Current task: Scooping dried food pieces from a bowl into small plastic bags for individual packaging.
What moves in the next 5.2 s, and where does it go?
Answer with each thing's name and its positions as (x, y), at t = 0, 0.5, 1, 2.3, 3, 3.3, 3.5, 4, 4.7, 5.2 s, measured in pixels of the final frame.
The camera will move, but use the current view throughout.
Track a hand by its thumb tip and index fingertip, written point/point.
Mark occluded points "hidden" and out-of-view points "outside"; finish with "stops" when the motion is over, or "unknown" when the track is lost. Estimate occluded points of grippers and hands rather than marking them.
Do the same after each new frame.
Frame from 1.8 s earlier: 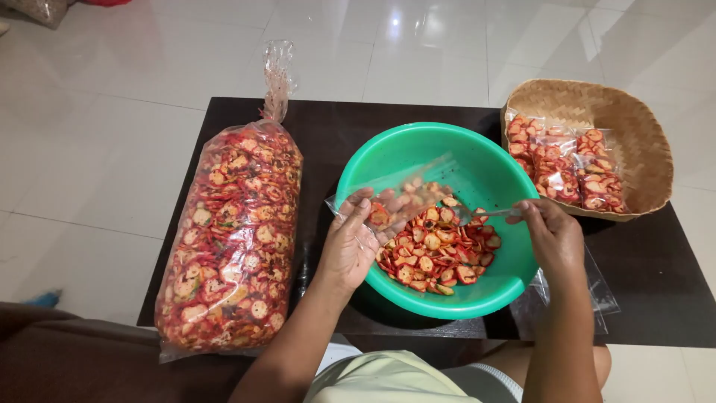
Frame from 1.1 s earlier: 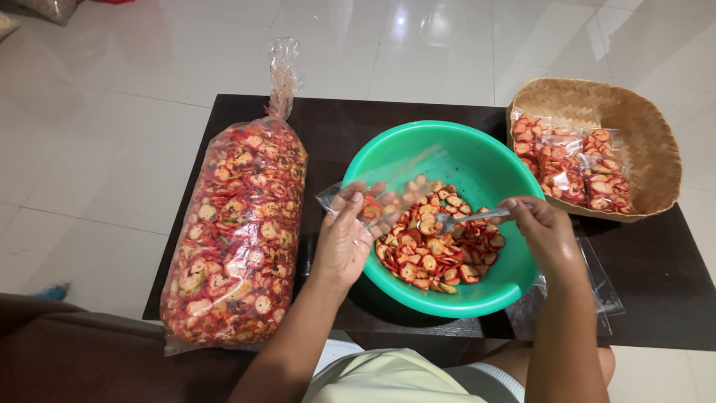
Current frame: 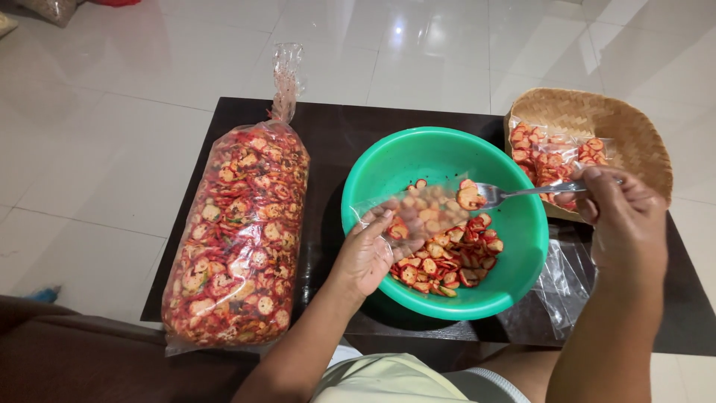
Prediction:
metal spoon: (526, 191) (473, 200) (502, 193) (545, 212) (485, 220) (454, 228) (449, 231) (493, 222) (539, 206) (490, 196)
small clear plastic bag: (414, 216) (433, 224) (445, 220) (405, 184) (404, 183) (406, 181) (401, 181) (394, 181) (431, 209) (443, 215)
left hand: (389, 218)/(393, 205) (397, 219)/(406, 203) (399, 223)/(411, 204) (367, 203)/(368, 186) (366, 196)/(366, 184) (368, 197)/(367, 185) (363, 197)/(363, 183) (362, 203)/(362, 187) (387, 218)/(391, 204) (402, 227)/(411, 219)
right hand: (596, 172)/(590, 175) (513, 184)/(504, 181) (566, 183)/(559, 181) (591, 205)/(598, 201) (526, 208)/(517, 211) (482, 218)/(471, 217) (482, 215)/(471, 219) (549, 209)/(535, 211) (617, 189)/(611, 195) (539, 185)/(533, 183)

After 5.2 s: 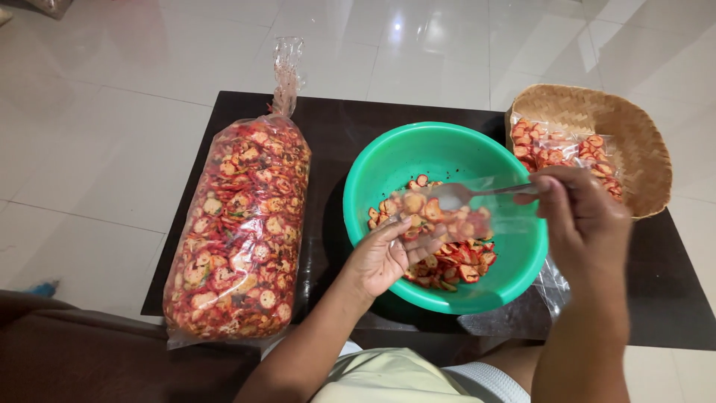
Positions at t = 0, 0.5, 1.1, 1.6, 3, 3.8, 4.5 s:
metal spoon: (496, 191) (541, 186) (510, 214) (469, 226) (516, 200) (577, 185) (487, 207)
small clear plastic bag: (447, 210) (435, 196) (415, 164) (418, 167) (441, 197) (416, 179) (415, 180)
left hand: (406, 222)/(414, 215) (396, 212)/(402, 207) (376, 190)/(381, 180) (381, 188)/(376, 184) (398, 209)/(399, 201) (380, 196)/(382, 180) (379, 194)/(378, 188)
right hand: (546, 180)/(539, 178) (628, 180)/(624, 185) (541, 207)/(541, 206) (501, 210)/(491, 213) (584, 189)/(577, 193) (667, 198)/(654, 200) (518, 194)/(510, 198)

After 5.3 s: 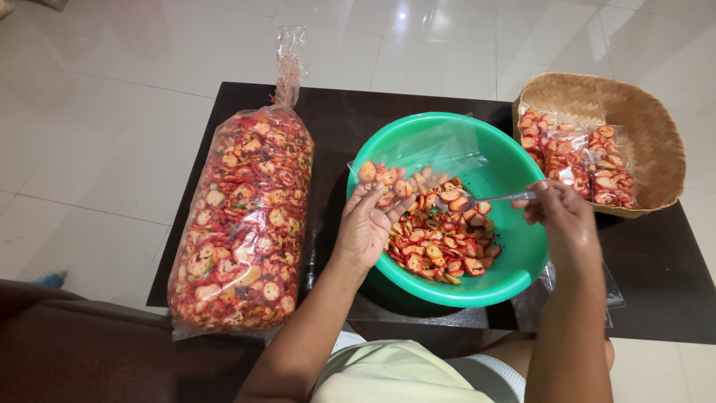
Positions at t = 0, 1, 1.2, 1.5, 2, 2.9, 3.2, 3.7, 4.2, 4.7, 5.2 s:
metal spoon: (496, 199) (502, 178) (496, 170) (529, 163) (491, 233) (497, 248) (512, 221) (487, 216) (479, 227) (479, 228) (473, 232)
small clear plastic bag: (416, 167) (457, 199) (454, 201) (450, 193) (408, 155) (446, 205) (430, 163) (437, 169) (434, 167) (434, 169) (428, 168)
green plastic bowl: (450, 208) (450, 208) (450, 208) (450, 208) (450, 208) (451, 232) stops
left hand: (379, 188)/(381, 170) (411, 203)/(424, 192) (407, 203)/(422, 193) (407, 204)/(414, 199) (376, 179)/(387, 163) (410, 224)/(414, 215) (391, 193)/(402, 175) (398, 197)/(402, 186) (398, 192)/(400, 184) (398, 194)/(400, 184) (392, 191)/(391, 185)
right hand: (544, 186)/(533, 188) (566, 156)/(554, 158) (557, 150)/(547, 149) (597, 145)/(592, 142) (547, 227)/(541, 228) (534, 244)/(531, 241) (562, 215)/(556, 218) (526, 197)/(519, 202) (509, 203)/(504, 209) stops

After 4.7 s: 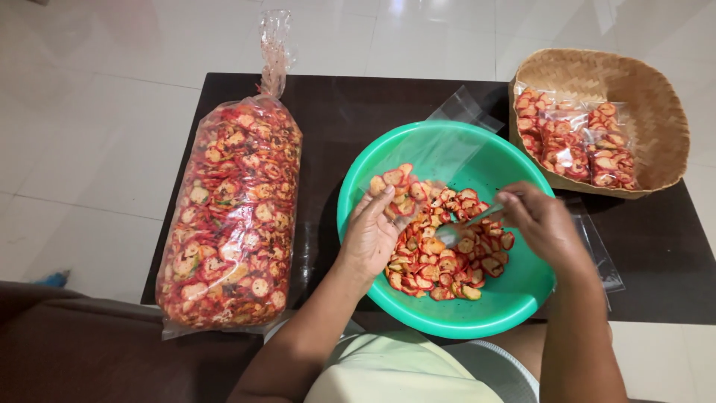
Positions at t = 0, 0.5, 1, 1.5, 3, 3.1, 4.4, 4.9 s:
metal spoon: (475, 219) (470, 223) (568, 193) (544, 173) (489, 231) (479, 236) (562, 151) (485, 144)
small clear plastic bag: (426, 160) (419, 160) (428, 185) (445, 198) (427, 167) (426, 169) (433, 183) (433, 182)
left hand: (390, 188)/(392, 177) (383, 185)/(382, 178) (387, 202)/(391, 190) (399, 207)/(402, 196) (384, 194)/(387, 182) (387, 189)/(386, 184) (392, 201)/(397, 187) (388, 197)/(398, 185)
right hand: (506, 199)/(498, 196) (507, 195)/(500, 194) (664, 165)/(655, 165) (630, 141)/(624, 147) (519, 217)/(515, 218) (506, 217)/(501, 217) (663, 127)/(664, 128) (536, 134)/(539, 131)

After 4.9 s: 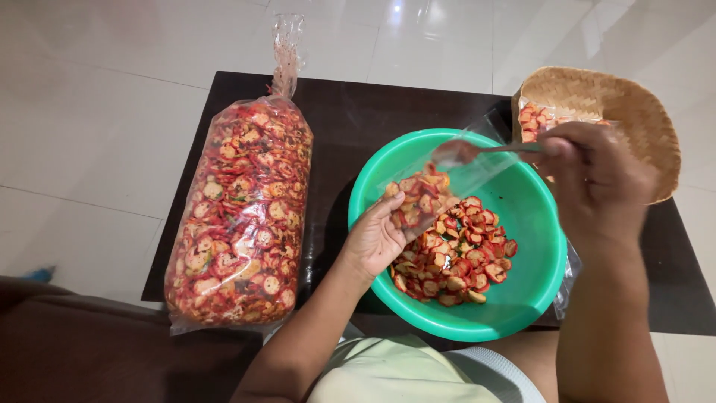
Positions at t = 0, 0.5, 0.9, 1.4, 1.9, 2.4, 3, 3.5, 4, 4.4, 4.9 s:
metal spoon: (500, 149) (577, 182) (451, 241) (519, 218) (456, 232) (459, 229) (440, 241) (441, 247) (569, 198) (568, 157) (524, 163)
small clear plastic bag: (443, 185) (431, 164) (426, 161) (434, 165) (432, 165) (430, 164) (428, 163) (427, 162) (434, 172) (442, 183) (442, 182)
left hand: (399, 198)/(409, 187) (387, 194)/(394, 179) (390, 189)/(386, 182) (395, 189)/(388, 186) (395, 187)/(389, 183) (394, 189)/(388, 183) (392, 189)/(385, 183) (393, 185)/(384, 183) (399, 197)/(399, 184) (405, 202)/(405, 189) (402, 199)/(401, 191)
right hand: (550, 141)/(553, 138) (675, 186)/(667, 184) (477, 239)/(478, 233) (558, 213)/(555, 214) (492, 218)/(483, 216) (500, 210)/(494, 209) (476, 218)/(470, 217) (482, 221)/(474, 221) (653, 177)/(638, 177) (656, 138)/(654, 139) (594, 156)/(594, 155)

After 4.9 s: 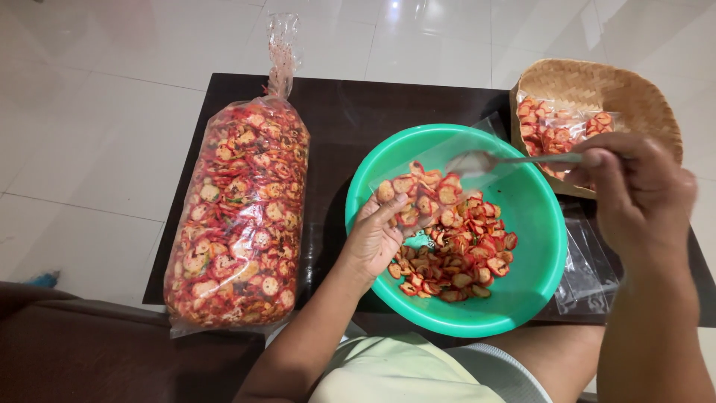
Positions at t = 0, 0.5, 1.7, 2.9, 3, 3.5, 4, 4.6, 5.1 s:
metal spoon: (522, 160) (624, 167) (536, 208) (483, 213) (488, 210) (605, 163) (551, 147) (519, 154) (544, 158)
small clear plastic bag: (441, 180) (433, 166) (416, 162) (418, 158) (418, 156) (452, 186) (460, 198) (468, 214) (460, 216)
left hand: (400, 198)/(400, 190) (394, 199)/(393, 188) (393, 204)/(386, 172) (395, 200)/(386, 169) (395, 199)/(386, 170) (418, 216)/(418, 185) (421, 223)/(426, 187) (427, 234)/(443, 204) (427, 235)/(435, 211)
right hand: (593, 152)/(593, 151) outside/(703, 181) (560, 204)/(565, 202) (528, 196)/(519, 199) (538, 193)/(527, 195) outside/(689, 144) (619, 100)/(607, 110) (568, 116)/(560, 115) (610, 116)/(598, 115)

